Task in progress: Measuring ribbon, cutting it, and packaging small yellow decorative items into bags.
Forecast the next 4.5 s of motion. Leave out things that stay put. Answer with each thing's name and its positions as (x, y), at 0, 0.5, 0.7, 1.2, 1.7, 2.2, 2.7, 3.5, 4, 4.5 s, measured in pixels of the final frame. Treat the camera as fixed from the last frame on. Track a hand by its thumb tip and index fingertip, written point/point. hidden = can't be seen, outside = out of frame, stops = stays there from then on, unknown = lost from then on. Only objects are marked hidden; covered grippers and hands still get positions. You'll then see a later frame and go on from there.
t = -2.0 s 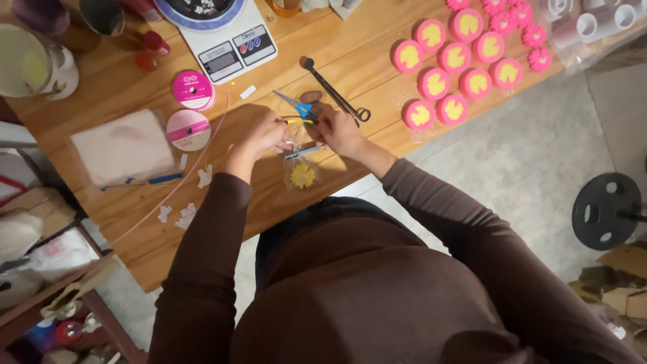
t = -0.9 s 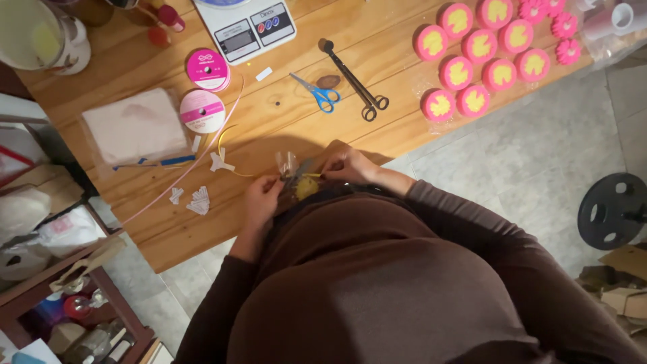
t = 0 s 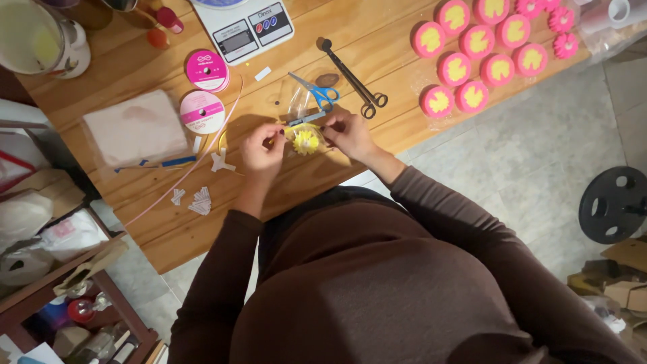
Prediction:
left hand: (282, 133)/(281, 128) (285, 152)/(294, 135) (289, 140)/(293, 135) (309, 131)/(312, 116) (310, 128)/(309, 119) (300, 124)/(303, 123) (304, 128)/(304, 125) (303, 129)/(303, 125) (308, 140)/(309, 134) (309, 137)/(304, 121)
right hand: (324, 129)/(324, 131) (328, 127)/(330, 124) (327, 129)/(328, 125) (318, 126)/(316, 122) (318, 125)/(315, 121) (314, 127)/(311, 119) (321, 124)/(319, 121) (315, 131)/(315, 129) (311, 132)/(310, 134) (315, 133)/(317, 131)

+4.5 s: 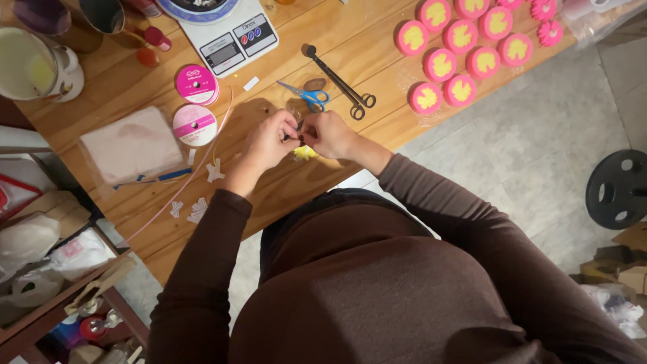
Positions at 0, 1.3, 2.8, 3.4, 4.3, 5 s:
clear bag with yellow flower: (304, 150) (301, 143) (296, 138) (295, 138) (309, 142) (304, 138)
silver metal clip: hidden (307, 116) (300, 122) (309, 132) (307, 119) (305, 123)
left hand: (299, 143)/(293, 128) (294, 134)/(288, 118) (275, 123)/(272, 123) (305, 139)/(303, 139) (305, 134)/(294, 124) (283, 136)/(278, 122)
right hand: (305, 139)/(307, 137) (301, 130)/(300, 131) (317, 130)/(318, 127) (313, 135)/(315, 138) (309, 128)/(309, 129) (328, 123)/(332, 122)

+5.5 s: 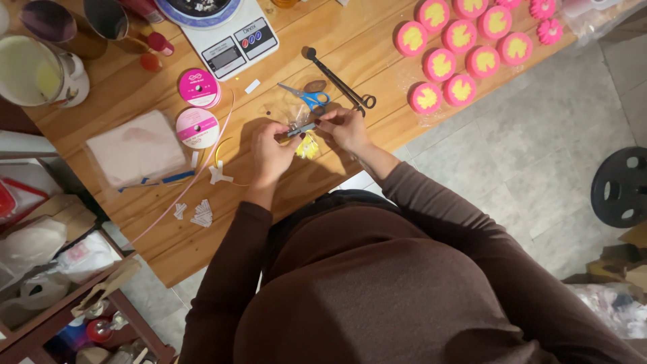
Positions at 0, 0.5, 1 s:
left hand: (300, 135)/(287, 131) (299, 138)/(286, 117) (294, 138)/(283, 116)
right hand: (319, 122)/(323, 123) (325, 119)/(327, 107) (321, 113)/(323, 94)

